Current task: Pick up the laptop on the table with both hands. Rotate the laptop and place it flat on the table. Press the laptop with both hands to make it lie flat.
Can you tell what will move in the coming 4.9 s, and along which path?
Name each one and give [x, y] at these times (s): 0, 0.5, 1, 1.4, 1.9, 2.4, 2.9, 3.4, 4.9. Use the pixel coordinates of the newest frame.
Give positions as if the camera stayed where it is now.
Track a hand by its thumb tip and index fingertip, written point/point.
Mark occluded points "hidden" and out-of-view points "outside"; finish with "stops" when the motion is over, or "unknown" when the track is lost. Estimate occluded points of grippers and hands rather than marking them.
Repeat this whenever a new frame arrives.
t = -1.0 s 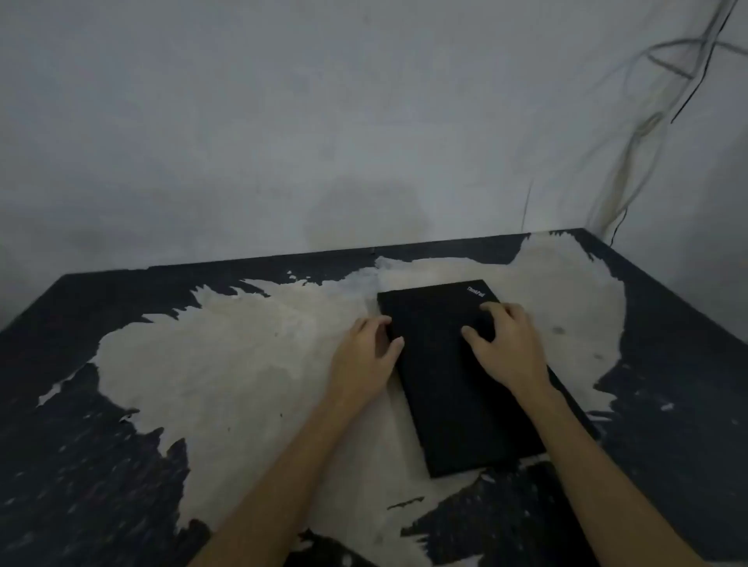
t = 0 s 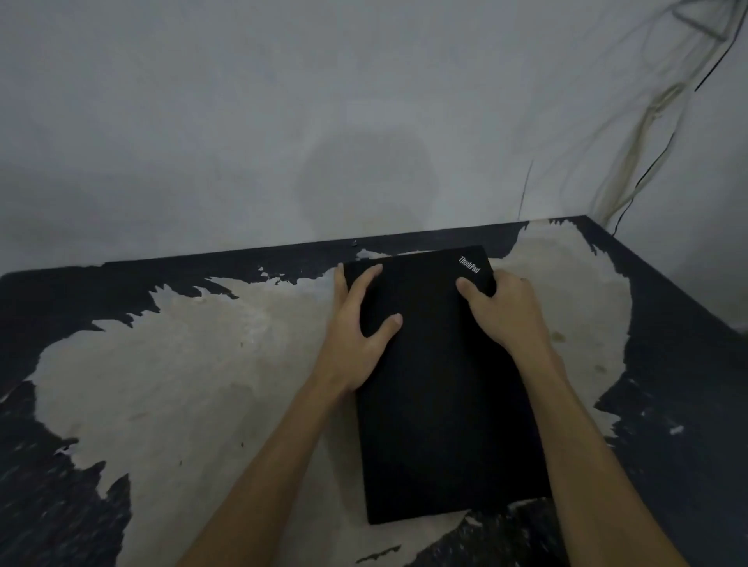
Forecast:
black ThinkPad laptop: [438, 380] [361, 361] [319, 324] [318, 281] [291, 278] [242, 322] [301, 330] [305, 336] [293, 315]
left hand: [398, 318]/[382, 269] [308, 278]/[292, 234] [265, 282]/[252, 240] [224, 275]/[209, 263] [201, 274]/[189, 264] [141, 291]/[127, 278] [220, 305]/[217, 291] [225, 309]/[222, 298] [270, 364]/[263, 312]
right hand: [458, 276]/[474, 290] [406, 258]/[398, 250] [391, 245]/[378, 247] [413, 264]/[404, 262] [377, 264]/[386, 254] [344, 280]/[327, 289] [372, 289]/[371, 284] [372, 292]/[384, 308] [286, 364]/[316, 306]

